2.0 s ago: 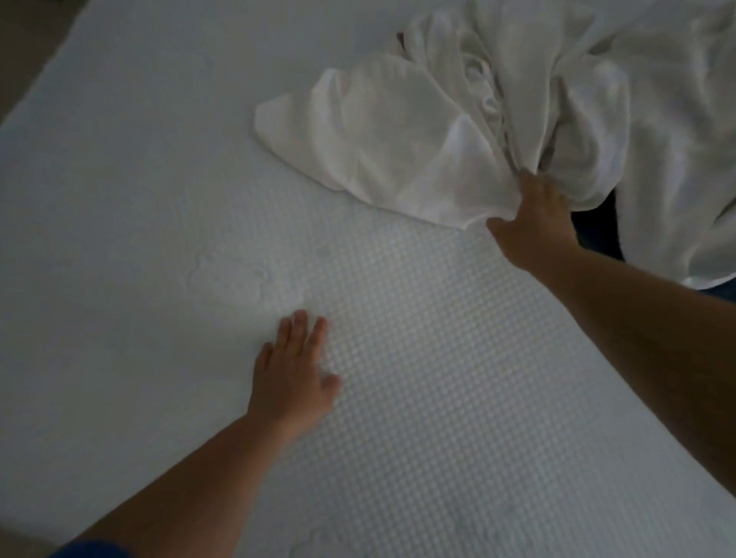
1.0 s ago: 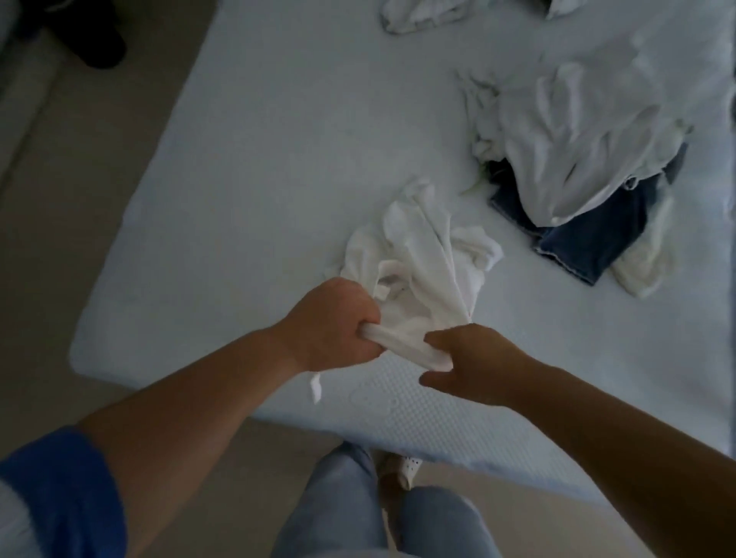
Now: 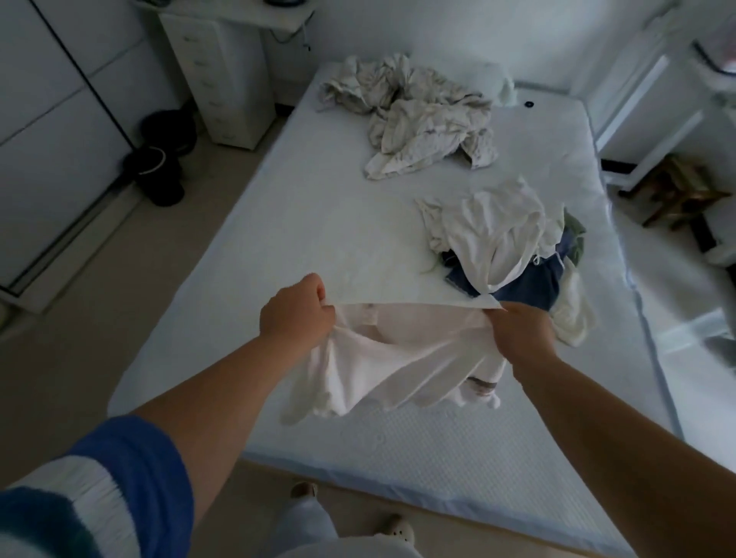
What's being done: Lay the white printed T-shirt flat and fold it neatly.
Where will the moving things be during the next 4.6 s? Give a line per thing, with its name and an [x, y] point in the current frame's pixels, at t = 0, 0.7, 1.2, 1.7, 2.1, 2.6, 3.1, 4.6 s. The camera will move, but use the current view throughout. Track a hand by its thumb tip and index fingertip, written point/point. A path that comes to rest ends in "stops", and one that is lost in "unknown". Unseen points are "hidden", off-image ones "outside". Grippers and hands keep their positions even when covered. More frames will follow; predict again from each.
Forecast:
white T-shirt with cartoon print: [403, 357] [299, 241] [349, 245] [416, 241] [467, 251] [495, 273] [474, 272] [432, 242]
left hand: [317, 301]/[315, 302] [280, 212]/[277, 223] [317, 201]/[287, 208] [349, 193]/[345, 192] [396, 192]/[355, 197] [411, 202]/[411, 203] [381, 194]/[369, 202] [380, 222]/[380, 223]
right hand: [482, 305]/[480, 317] [410, 274]/[418, 278] [454, 278]/[441, 284] [561, 251]/[545, 248] [598, 247]/[590, 244] [616, 349]/[627, 345] [554, 313]/[573, 325] [471, 363]/[461, 376]

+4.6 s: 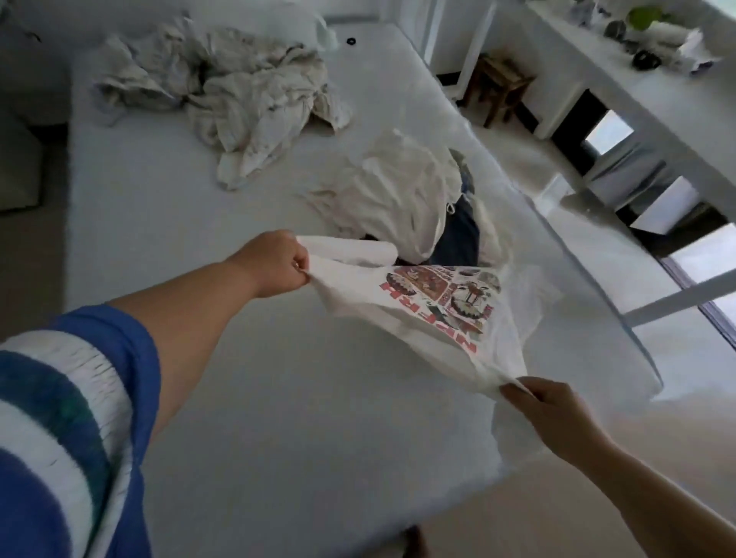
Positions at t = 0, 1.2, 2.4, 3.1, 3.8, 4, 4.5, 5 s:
white T-shirt with cartoon print: [443, 306] [240, 404] [272, 413] [272, 407] [233, 410] [239, 408] [220, 394] [239, 395]
left hand: [313, 270]/[311, 268] [100, 494]/[104, 474] outside outside [98, 410]/[86, 404] [107, 384]/[98, 377] [99, 365]/[89, 372] [111, 364]/[109, 370]
right hand: [509, 388]/[509, 410] outside/[185, 545] [324, 535]/[330, 557] [326, 538]/[342, 507] [188, 358]/[205, 353] [187, 340]/[217, 326] [176, 284]/[175, 282] [189, 320]/[203, 315]

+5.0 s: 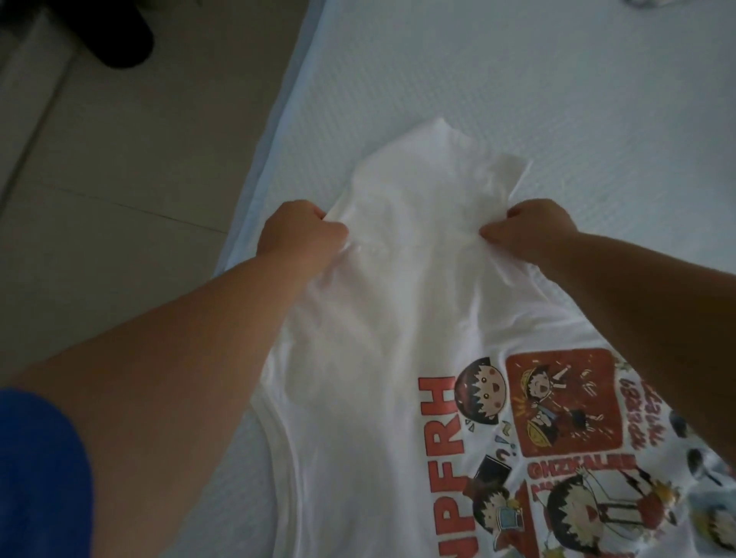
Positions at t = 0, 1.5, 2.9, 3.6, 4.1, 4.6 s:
white T-shirt with cartoon print: [552, 460] [634, 509] outside outside outside outside
left hand: [336, 234]/[328, 243] outside outside outside outside outside/[712, 500]
right hand: [480, 229]/[496, 231] outside outside outside outside outside

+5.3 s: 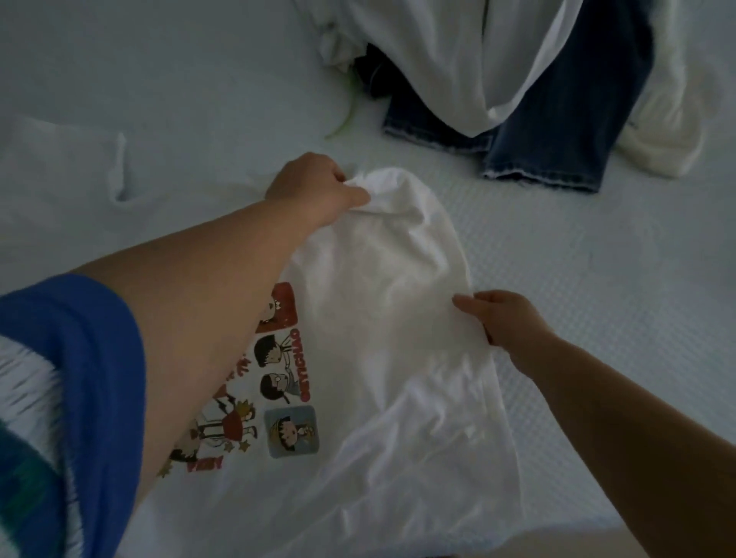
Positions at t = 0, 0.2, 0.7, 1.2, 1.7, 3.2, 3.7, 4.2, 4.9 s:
white T-shirt with cartoon print: [270, 368] [264, 355] [304, 349] [242, 296] [244, 346] [205, 468] [174, 462] [161, 478] [133, 515]
left hand: [366, 191]/[343, 196] [362, 160]/[357, 167] [396, 176]/[379, 146] [450, 261]/[436, 198] [407, 409]/[406, 352] outside outside outside outside
right hand: [448, 300]/[454, 308] [451, 288]/[453, 286] [445, 244]/[460, 242] [457, 322]/[456, 322] [478, 414]/[481, 396] outside outside outside outside

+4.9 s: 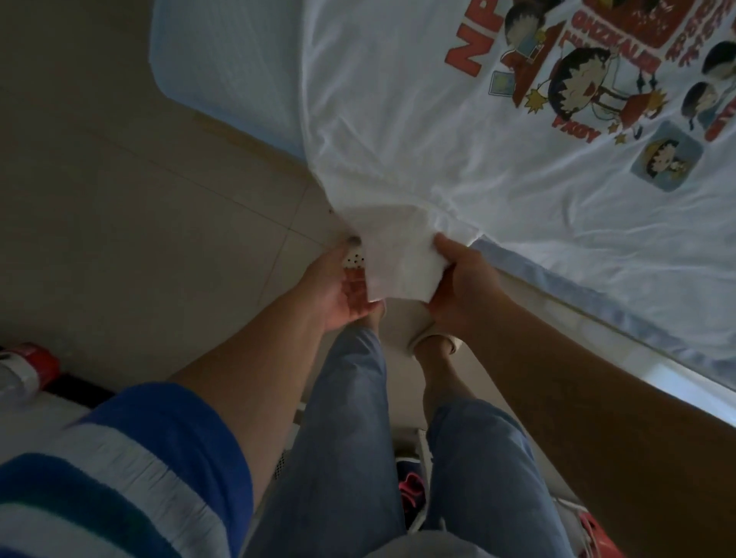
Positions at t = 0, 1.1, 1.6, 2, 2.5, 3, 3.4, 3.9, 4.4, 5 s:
white T-shirt with cartoon print: [587, 81] [574, 78] [559, 79] [556, 80] [677, 2] outside outside outside outside outside
left hand: [359, 247]/[381, 271] [327, 264]/[340, 269] [333, 292]/[333, 297] [330, 281]/[331, 291] [336, 160]/[330, 188] outside outside outside outside outside
right hand: [425, 241]/[412, 238] [435, 263]/[438, 265] [431, 267]/[435, 263] [435, 270]/[437, 266] [488, 220]/[494, 209] [605, 13]/outside outside [536, 31]/outside outside outside

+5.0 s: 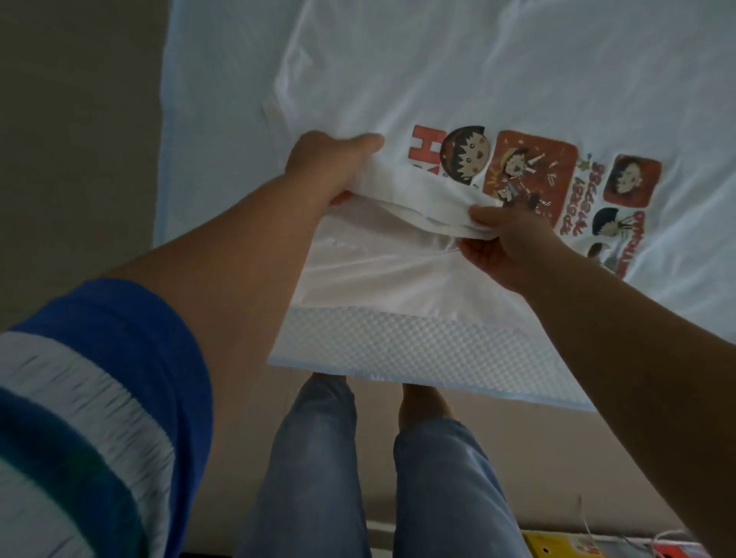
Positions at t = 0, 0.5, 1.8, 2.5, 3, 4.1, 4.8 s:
white T-shirt with cartoon print: [552, 173] [553, 180] [539, 177] [529, 184] [508, 196] [549, 198] [578, 204]
left hand: [385, 136]/[359, 156] [357, 256]/[331, 239] [346, 176]/[337, 165] [342, 244]/[324, 243] [293, 272]/[284, 286] [460, 301]/[454, 296] [563, 269]/[547, 264]
right hand: [461, 213]/[470, 208] [458, 286]/[459, 267] [477, 210]/[475, 205] [457, 274]/[466, 266] [381, 228]/[401, 194] [581, 373]/[597, 355] [709, 359]/[686, 349]

